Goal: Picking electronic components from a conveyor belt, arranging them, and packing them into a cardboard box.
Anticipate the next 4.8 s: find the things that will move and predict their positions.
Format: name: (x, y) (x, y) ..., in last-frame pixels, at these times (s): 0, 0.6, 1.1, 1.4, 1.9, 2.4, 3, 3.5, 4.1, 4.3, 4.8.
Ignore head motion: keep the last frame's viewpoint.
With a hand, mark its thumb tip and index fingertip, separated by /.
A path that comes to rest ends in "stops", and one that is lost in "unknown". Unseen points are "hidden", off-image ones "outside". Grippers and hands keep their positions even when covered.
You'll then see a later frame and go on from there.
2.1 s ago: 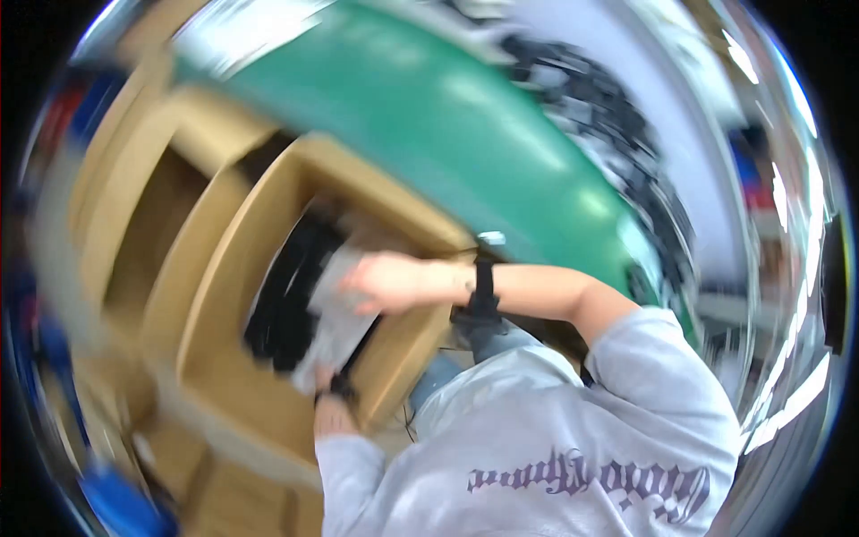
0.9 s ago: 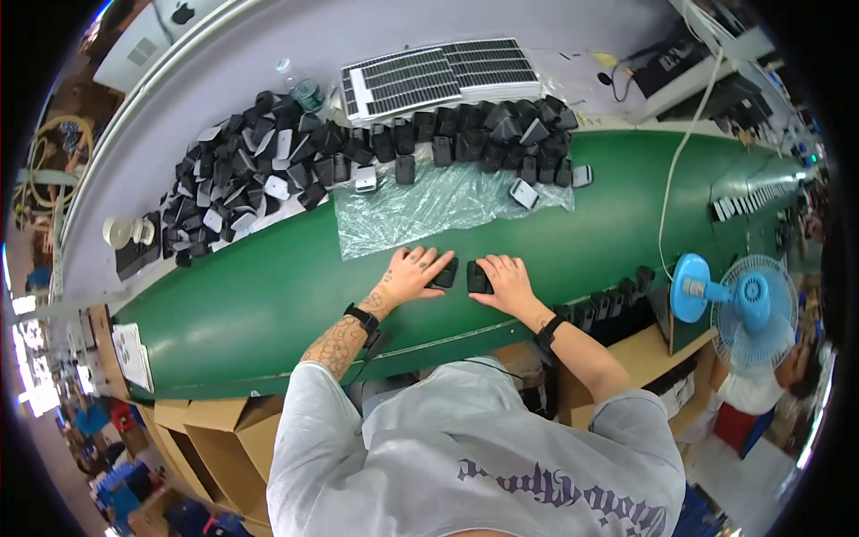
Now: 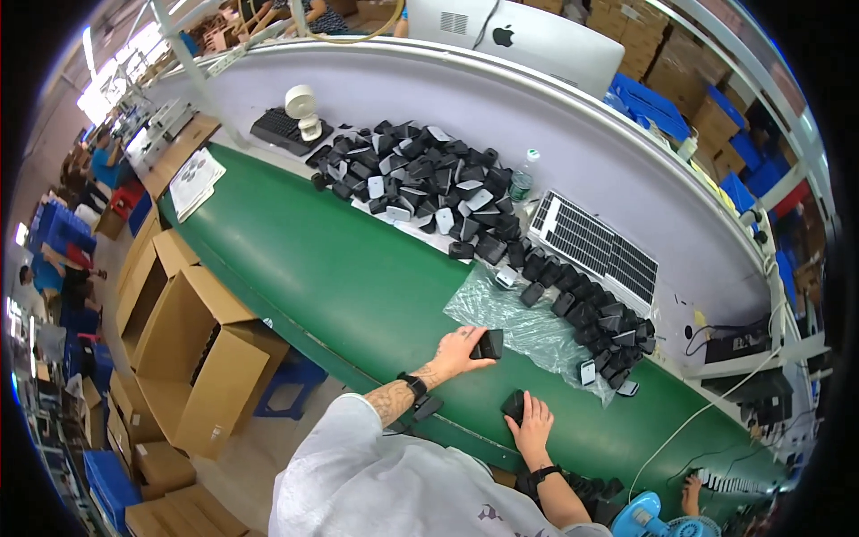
bunch of three black plastic housings: (487, 345) (258, 383) (175, 341) (238, 360) (245, 363) (232, 374) (232, 374) (232, 374) hidden hidden hidden
pair of black plastic housings: (514, 405) (455, 355) (185, 338) (242, 346) (251, 346) (254, 345) (252, 348) (252, 348) hidden hidden hidden
left hand: (489, 363)/(482, 328) (272, 390)/(248, 367) (181, 348)/(170, 336) (248, 368)/(236, 354) (258, 370)/(245, 355) (253, 396)/(253, 389) (236, 399)/(236, 395) (231, 392)/(228, 392) (241, 322)/(238, 322) (251, 342)/(225, 320) (477, 288)/(490, 265)
right hand: (505, 419)/(525, 393) (443, 366)/(463, 340) (197, 351)/(186, 328) (255, 350)/(240, 341) (264, 352)/(249, 345) (269, 348)/(254, 336) (210, 345)/(211, 333) (274, 346)/(279, 331) (415, 404)/(432, 397) (474, 378)/(499, 370) (514, 272)/(537, 249)

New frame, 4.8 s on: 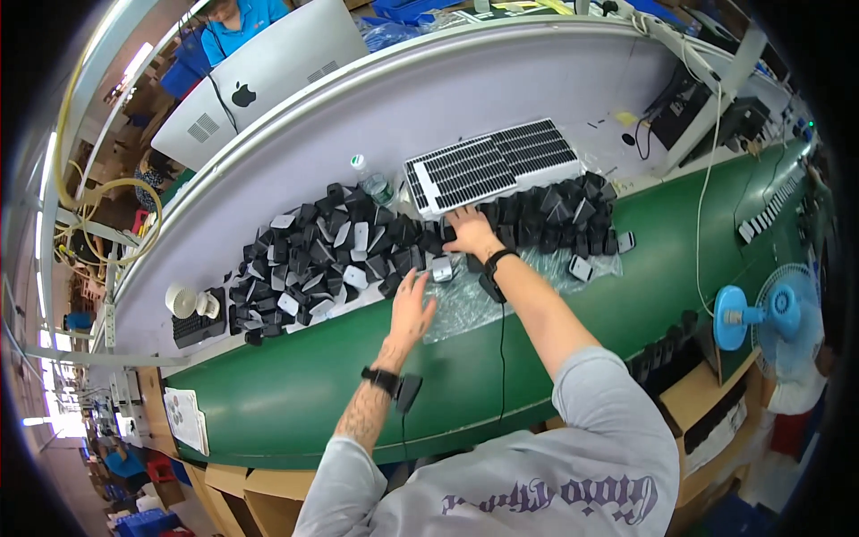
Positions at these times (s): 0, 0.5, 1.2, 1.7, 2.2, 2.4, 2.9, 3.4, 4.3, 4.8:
black wedge-shaped housing: hidden hidden hidden (426, 375) (397, 385) (411, 391) (407, 389) (400, 391) (387, 395) (387, 395)
black wedge-shaped housing: hidden hidden (472, 361) (478, 381) (427, 374) (427, 374) (427, 374) (428, 367) (402, 389) (402, 389)
black wedge-shaped housing: hidden hidden (460, 332) (453, 354) (453, 354) (448, 353) (457, 385) (453, 389) (435, 394) (435, 394)
black wedge-shaped housing: hidden hidden (482, 327) (512, 376) (477, 382) (455, 390) (474, 375) (467, 379) (453, 387) (453, 387)
black wedge-shaped housing: hidden hidden (491, 349) (470, 382) stops
black wedge-shaped housing: hidden hidden (524, 324) (524, 324) (524, 324) (524, 324) (524, 324) (524, 324) (517, 331) (500, 368)
black wedge-shaped housing: hidden hidden hidden (485, 334) (485, 334) (485, 334) (485, 334) (485, 334) (483, 328) (435, 340)
left hand: (433, 300)/(424, 272) (444, 266)/(438, 237) (462, 362)/(466, 332) (480, 394)/(473, 370) (409, 392)/(387, 379) (420, 401)/(397, 384) (421, 397)/(408, 372) (436, 377)/(433, 354) (488, 347)/(495, 329) (442, 342)/(431, 330)
right hand: (450, 250)/(449, 213) (451, 264)/(447, 232) (476, 344)/(477, 311) (512, 385)/(513, 364) (472, 394)/(479, 374) (444, 378)/(461, 359) (474, 376)/(471, 357) (460, 399)/(451, 375) (510, 347)/(524, 323) (510, 361)/(494, 351)

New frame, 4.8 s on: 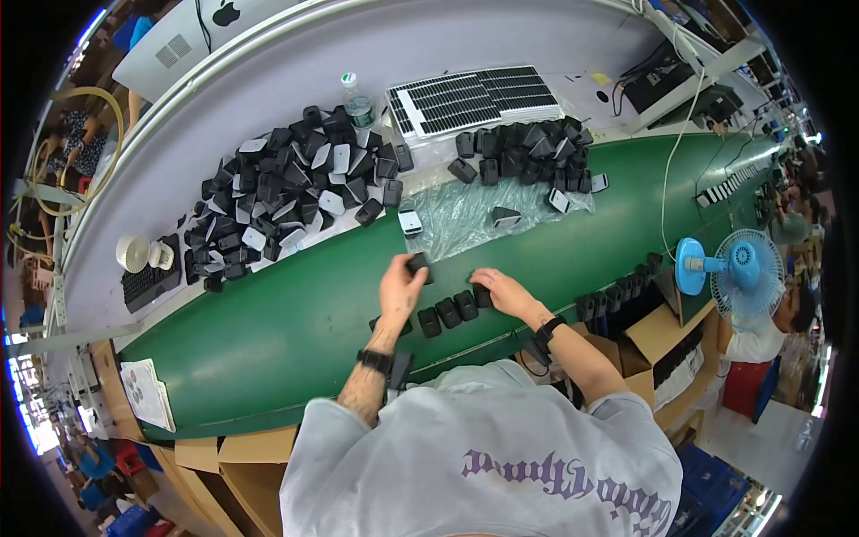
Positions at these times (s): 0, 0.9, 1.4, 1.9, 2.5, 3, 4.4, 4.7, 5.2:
black wedge-shaped housing: (483, 294) (464, 299) stops
black wedge-shaped housing: (419, 266) (494, 271) (489, 283) stops
black wedge-shaped housing: (369, 212) (364, 214) (367, 232) (354, 256) (325, 157) hidden hidden hidden hidden
black wedge-shaped housing: (392, 192) (392, 192) (392, 192) (395, 190) (382, 206) (387, 213) hidden hidden hidden
black wedge-shaped housing: (387, 168) (387, 168) (387, 168) (387, 168) (379, 164) (521, 253) (508, 273) stops
black wedge-shaped housing: (404, 157) (404, 157) (404, 157) (404, 157) (404, 157) (404, 157) (404, 174) (419, 226) (405, 281)
black wedge-shaped housing: hidden hidden hidden hidden hidden (383, 159) (544, 243) (548, 271) (548, 271)
left hand: (421, 271)/(407, 260) (374, 224)/(356, 207) (350, 240)/(374, 232) (357, 267)/(344, 256) (329, 161)/(315, 159) (398, 217)/(386, 195) (415, 183)/(401, 175) (424, 236)/(421, 211) (354, 224)/(329, 213)
right hand: (490, 288)/(475, 278) (493, 279)/(501, 266) (450, 236)/(459, 214) (393, 193)/(396, 183) (391, 154)/(385, 158) (509, 259)/(521, 249) (534, 243)/(544, 229) (532, 260)/(543, 243) (553, 263)/(554, 256)

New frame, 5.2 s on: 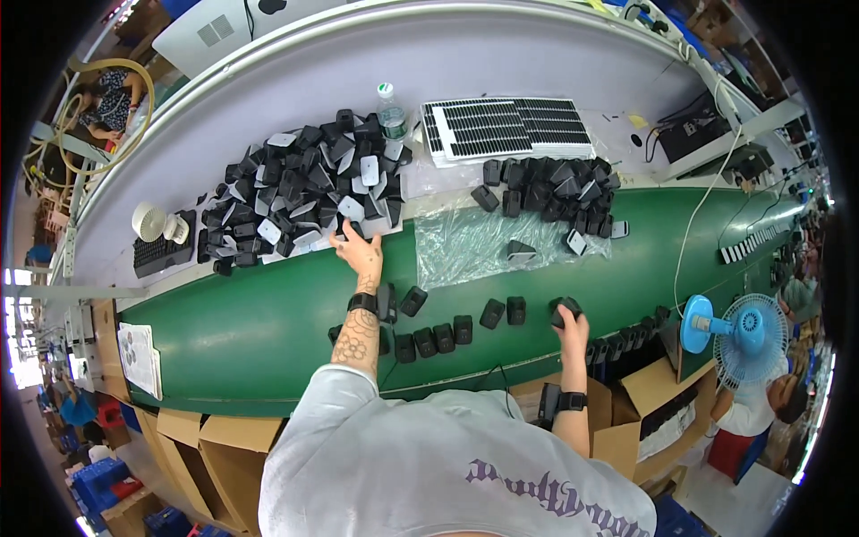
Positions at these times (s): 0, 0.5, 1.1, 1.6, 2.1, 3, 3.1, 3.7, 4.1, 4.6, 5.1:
black wedge-shaped housing: (413, 301) (413, 301) (413, 301) (413, 301) (409, 302) (452, 329) (452, 331) (473, 321) (468, 313) (467, 312) hidden
black wedge-shaped housing: (557, 311) (557, 311) (520, 312) (522, 312) (521, 311) hidden hidden (526, 307) stops
black wedge-shaped housing: (570, 307) (581, 298) (538, 307) hidden hidden (536, 306) (536, 306) (557, 294) hidden hidden hidden
black wedge-shaped housing: (350, 231) (415, 183) (420, 168) stops
left hand: (373, 234)/(351, 218) (419, 197)/(404, 173) (431, 357)/(423, 320) (488, 336)/(493, 301) (389, 295)/(423, 290) (463, 334)/(448, 321) (464, 333)/(448, 321) (471, 340)/(468, 305) (473, 326)/(465, 293) (469, 328)/(468, 293) (499, 322)/(504, 286)
right hand: (562, 306)/(564, 298) (576, 298)/(591, 294) (532, 305)/(552, 298) (518, 328)/(520, 291) (519, 322)/(531, 291) (503, 324)/(504, 288) (496, 330)/(496, 293) (551, 294)/(557, 286) (521, 327)/(527, 294) stops

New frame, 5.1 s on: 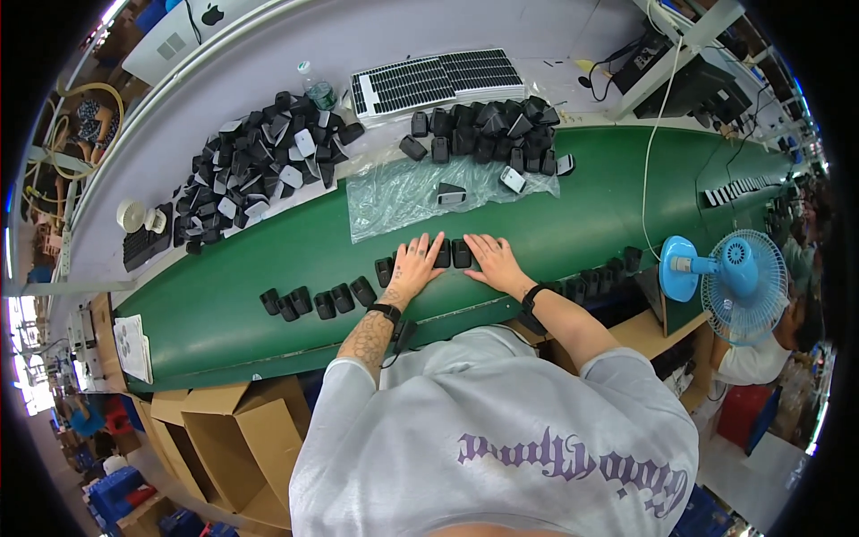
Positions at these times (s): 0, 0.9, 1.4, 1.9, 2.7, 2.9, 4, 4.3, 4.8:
black wedge-shaped housing: (442, 252) (431, 259) (429, 254) (429, 246) (433, 198) (433, 198) (424, 247) (437, 242) (434, 225)
black wedge-shaped housing: (462, 252) (455, 258) (460, 254) (469, 250) (483, 232) (492, 235) (498, 252) (498, 255) (485, 228)
left hand: (444, 274)/(440, 235) (439, 276)/(442, 242) (437, 273)/(435, 238) (443, 260)/(428, 231) (447, 223)/(422, 212) (440, 213)/(418, 206) (437, 258)/(400, 238) (449, 249)/(418, 238) (448, 240)/(418, 230)
right hand: (467, 274)/(466, 237) (457, 275)/(453, 240) (459, 270)/(457, 234) (464, 264)/(466, 228) (470, 240)/(487, 216) (479, 241)/(496, 222) (493, 243)/(497, 232) (491, 245)/(495, 233) (478, 212)/(476, 207)

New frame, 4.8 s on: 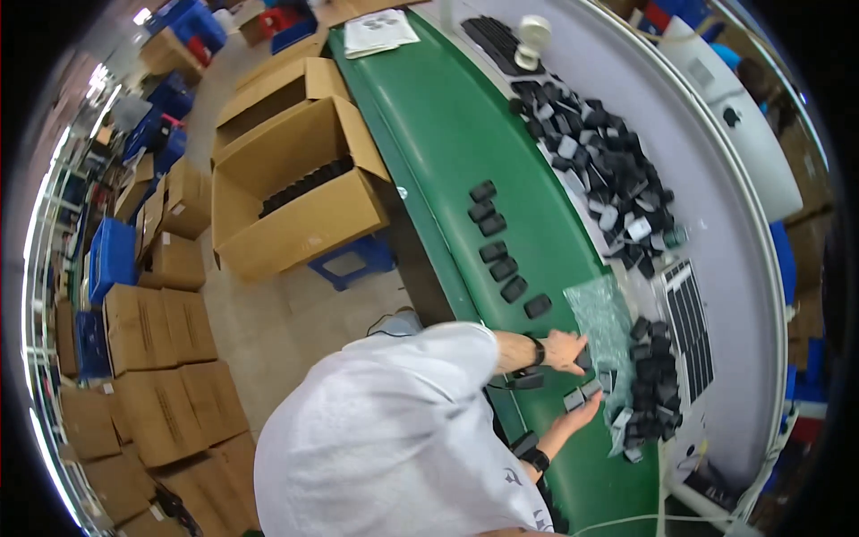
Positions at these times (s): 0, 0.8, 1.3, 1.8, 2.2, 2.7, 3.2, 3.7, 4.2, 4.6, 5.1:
black wedge-shaped housing: (482, 211) (482, 211) (482, 211) (482, 211) (482, 211) (482, 211) (482, 211) (482, 211) (482, 211) (471, 195) hidden
black wedge-shaped housing: (493, 224) (493, 224) (493, 224) (493, 224) (493, 224) (493, 224) (493, 224) (493, 224) (493, 224) (476, 213) hidden
black wedge-shaped housing: (493, 251) (493, 251) (493, 251) (493, 251) (493, 251) (493, 251) (493, 251) (493, 251) (493, 251) (493, 251) (474, 236)
black wedge-shaped housing: (513, 289) (513, 289) (513, 289) (513, 289) (513, 289) (513, 289) (513, 289) (513, 289) (513, 289) (513, 289) (495, 273)
black wedge-shaped housing: (537, 306) (537, 306) (537, 306) (537, 306) (537, 306) (537, 306) (537, 306) (537, 306) (537, 306) (521, 293) hidden
black wedge-shaped housing: (584, 357) (267, 167) (287, 248) (291, 249) (287, 245) (287, 245) (287, 245) hidden hidden hidden hidden
black wedge-shaped housing: (580, 397) (304, 158) (309, 240) (303, 252) (304, 250) (303, 249) (304, 250) hidden hidden hidden hidden
black wedge-shaped housing: (591, 388) hidden hidden hidden hidden hidden (313, 245) hidden hidden hidden hidden
left hand: (572, 372)/(572, 340) (273, 175)/(269, 173) (293, 261)/(286, 245) (297, 264)/(290, 247) (288, 260)/(286, 241) (277, 260)/(276, 256) (291, 280)/(290, 280) (296, 266)/(297, 271) (295, 165)/(304, 156) (458, 223)/(493, 203) (457, 244)/(489, 224)
right hand: (596, 391)/(595, 385) (293, 163)/(307, 155) (308, 246)/(303, 229) (304, 257)/(294, 242) (308, 253)/(296, 239) (310, 251)/(301, 238) (316, 253)/(315, 236) (316, 244)/(320, 232) (337, 162)/(349, 150) (497, 291)/(534, 263) (483, 284)/(507, 259)

